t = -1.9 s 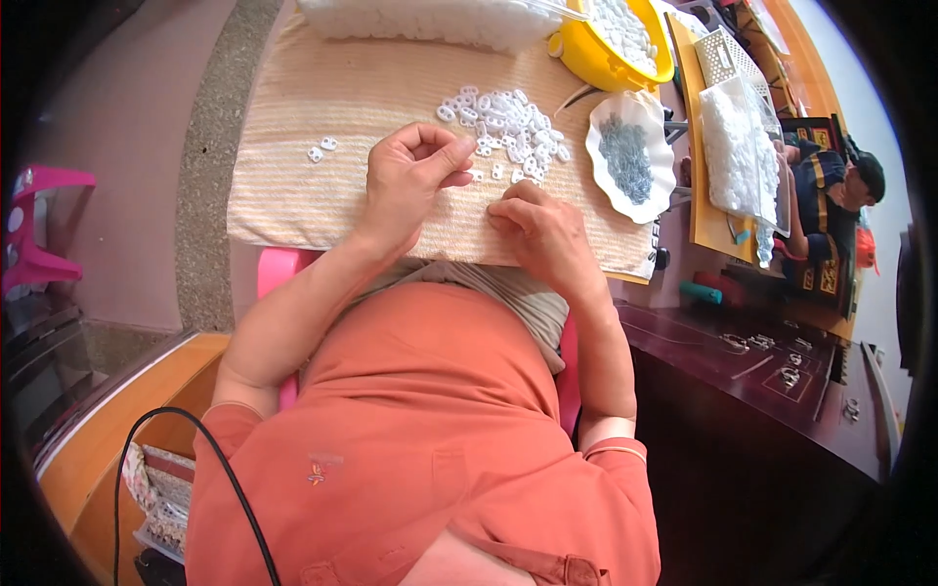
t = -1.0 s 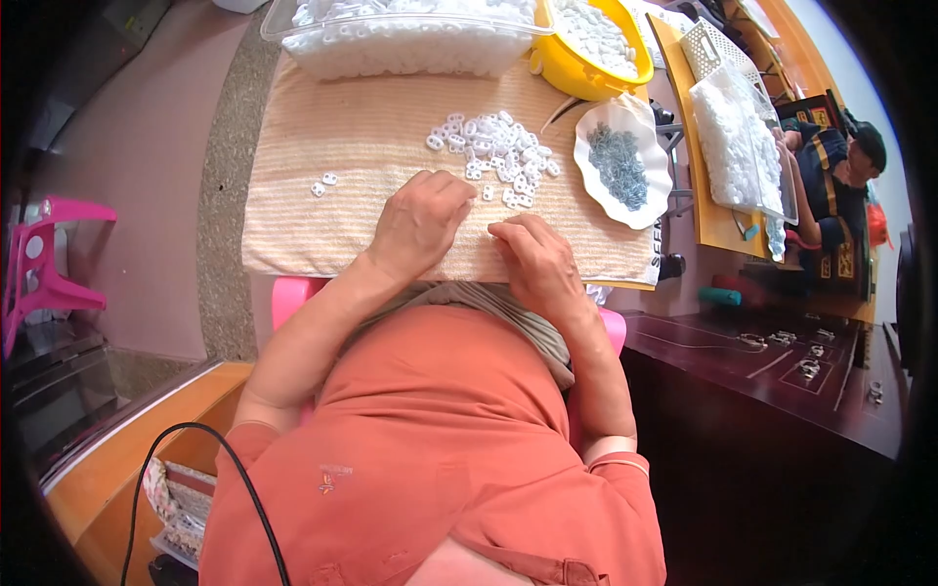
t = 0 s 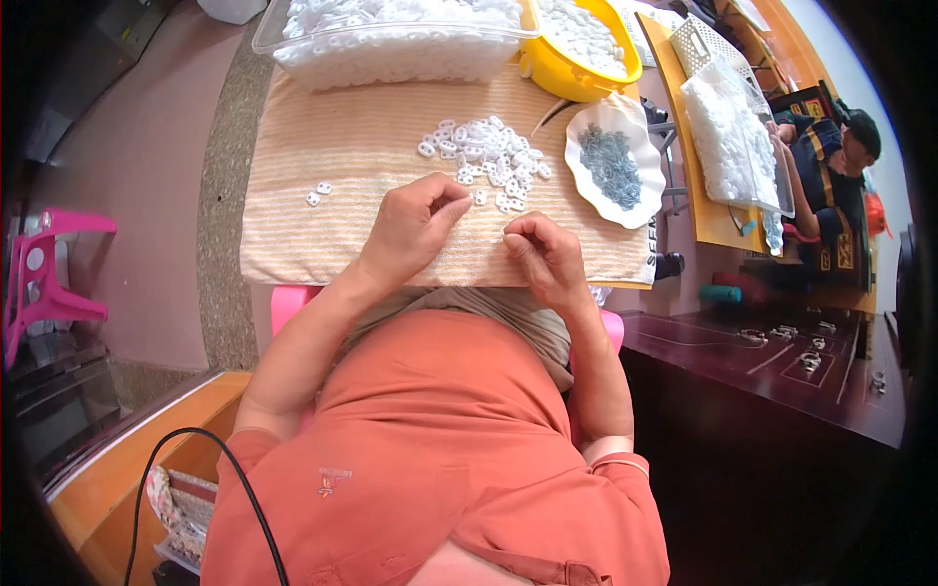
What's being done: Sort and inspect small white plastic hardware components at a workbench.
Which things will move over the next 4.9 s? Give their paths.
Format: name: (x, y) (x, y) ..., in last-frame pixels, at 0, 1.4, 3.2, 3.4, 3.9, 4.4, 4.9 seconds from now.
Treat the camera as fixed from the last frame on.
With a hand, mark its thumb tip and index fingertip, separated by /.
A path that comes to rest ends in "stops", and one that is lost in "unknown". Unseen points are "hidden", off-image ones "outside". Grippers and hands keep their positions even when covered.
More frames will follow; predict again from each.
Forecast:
left hand: (462, 204)/(459, 201) (493, 236)/(495, 231) stops

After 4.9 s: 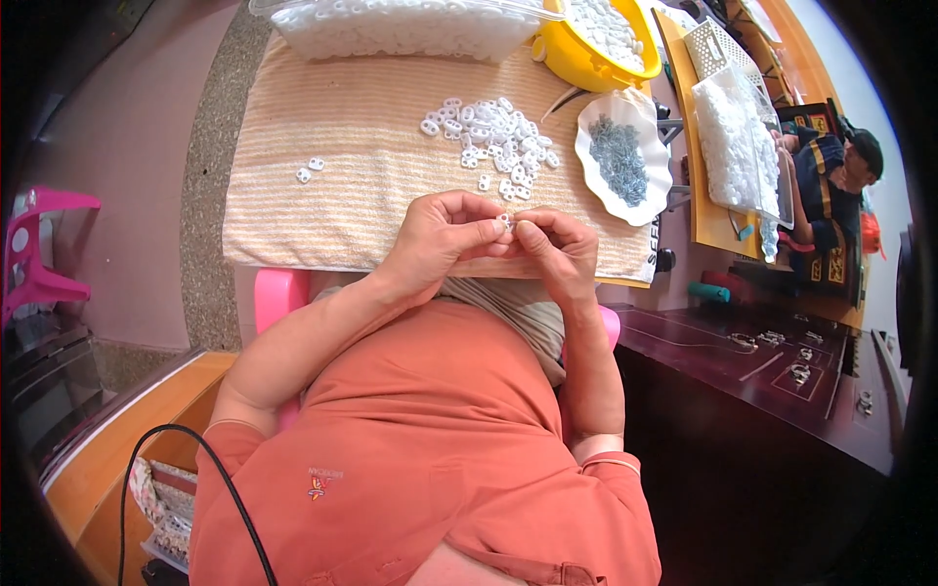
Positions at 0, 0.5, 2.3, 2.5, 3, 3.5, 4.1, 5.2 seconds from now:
white two-hole plastic shell: hidden hidden (536, 179) (535, 192) (525, 217) (523, 216) hidden (523, 221)
right hand: (520, 227)/(513, 219) (516, 231)/(513, 222) (540, 184)/(539, 172) (540, 199)/(535, 183) (541, 228)/(539, 217) (533, 226)/(531, 213) (526, 230)/(523, 219) (518, 235)/(519, 207)

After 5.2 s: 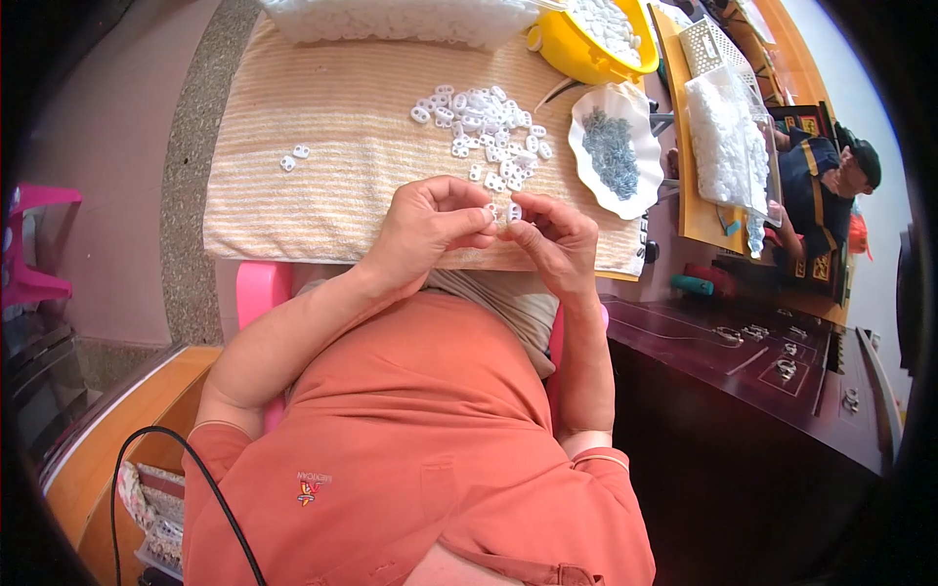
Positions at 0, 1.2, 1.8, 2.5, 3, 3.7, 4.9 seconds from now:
small white plastic insert: (491, 212) (495, 220) (497, 224) (506, 228) (507, 234) (504, 242) (501, 245)
white two-hole plastic shell: (514, 212) (506, 220) (506, 224) (513, 228) (514, 234) (508, 243) (505, 246)
left hand: (485, 210)/(486, 202) (489, 222)/(493, 212) (493, 222)/(495, 216) (495, 225)/(498, 218) (502, 234)/(499, 228) (498, 238)/(491, 236) (495, 243)/(487, 239)
right hand: (509, 227)/(511, 199) (504, 234)/(505, 206) (506, 235)/(505, 210) (515, 239)/(512, 211) (517, 248)/(513, 217) (507, 257)/(507, 227) (498, 260)/(501, 232)

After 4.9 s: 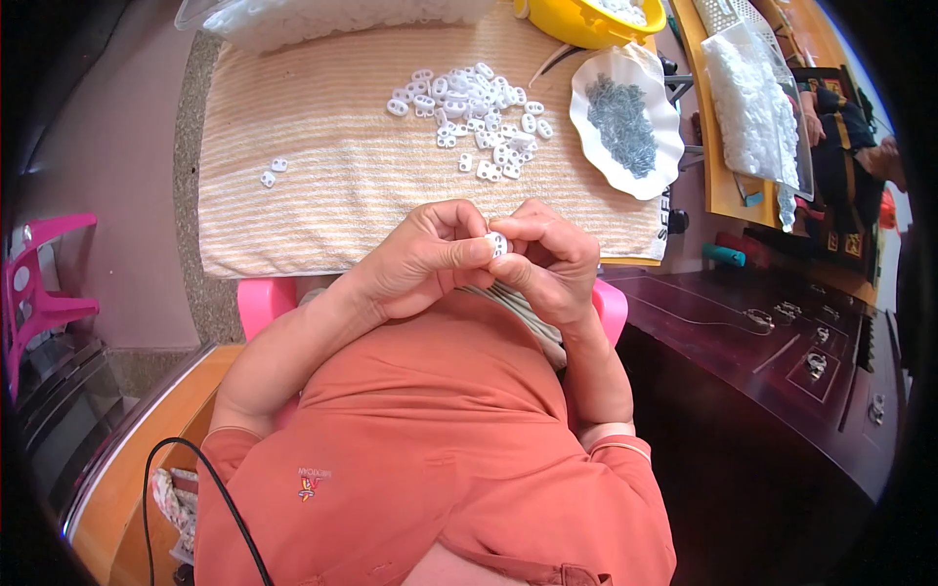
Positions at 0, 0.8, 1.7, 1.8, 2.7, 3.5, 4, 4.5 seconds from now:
left hand: (486, 243)/(478, 238) (488, 245)/(484, 241) (492, 222)/(490, 223) (494, 219)/(492, 223) (489, 209)/(483, 210) (478, 196)/(471, 201) (475, 195)/(471, 199) (462, 186)/(462, 189)
right hand: (492, 261)/(494, 230) (500, 257)/(505, 237) (653, 4)/outside (633, 23)/(640, 13) (533, 142)/(526, 127) (508, 165)/(512, 148) (506, 163)/(507, 146) (497, 169)/(494, 158)

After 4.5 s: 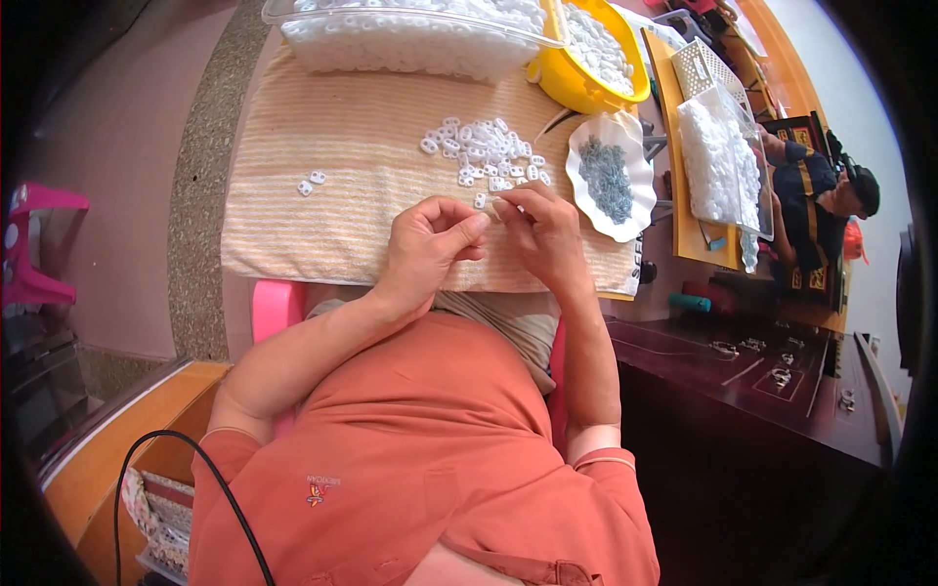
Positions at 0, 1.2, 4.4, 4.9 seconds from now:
small white plastic insert: (494, 201) (498, 229) (503, 249) (504, 250)
left hand: (480, 218)/(478, 221) (488, 234)/(489, 226) (500, 254)/(499, 246) (500, 254)/(500, 247)
right hand: (504, 208)/(503, 199) (504, 247)/(505, 234) (592, 180)/(592, 177) (595, 182)/(597, 178)

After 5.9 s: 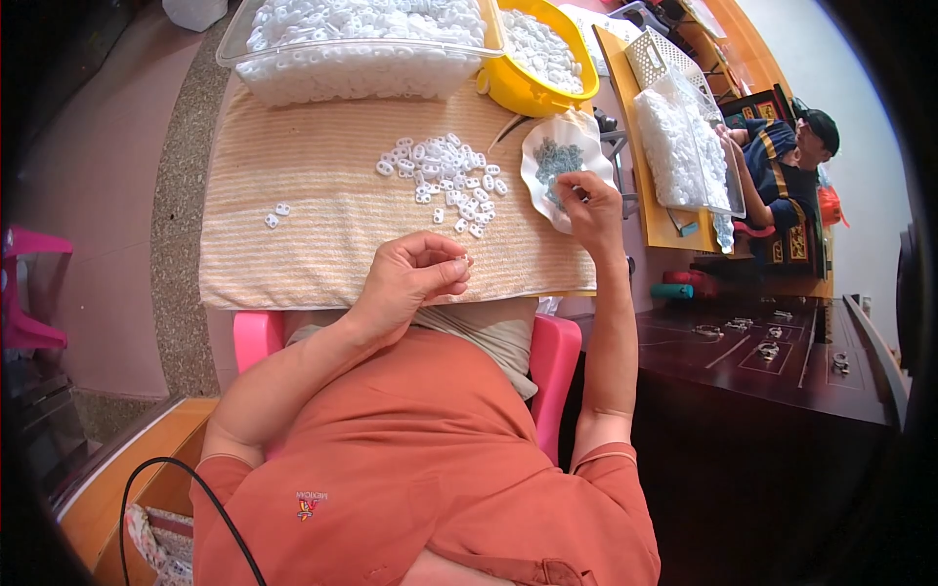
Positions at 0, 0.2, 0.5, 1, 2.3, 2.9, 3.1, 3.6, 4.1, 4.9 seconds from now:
tiny metal spring: (558, 180) (560, 178) (536, 205) (473, 256) (468, 251) (469, 253) (469, 254) (470, 256) (461, 249) (457, 244)
left hand: (460, 264)/(461, 257) (459, 267)/(465, 259) (463, 263)/(469, 260) (459, 255)/(471, 261) (462, 255)/(463, 262) (452, 244)/(453, 252) (455, 246)/(455, 255) (463, 261)/(464, 265) (453, 252)/(457, 259) (448, 249)/(448, 253)
right hand: (561, 186)/(562, 180) (563, 186)/(562, 181) (540, 211)/(537, 208) (475, 264)/(475, 255) (476, 258)/(470, 256) (504, 244)/(507, 239) (505, 244)/(508, 241) (477, 270)/(474, 260) (464, 260)/(465, 257) (462, 258)/(458, 255)

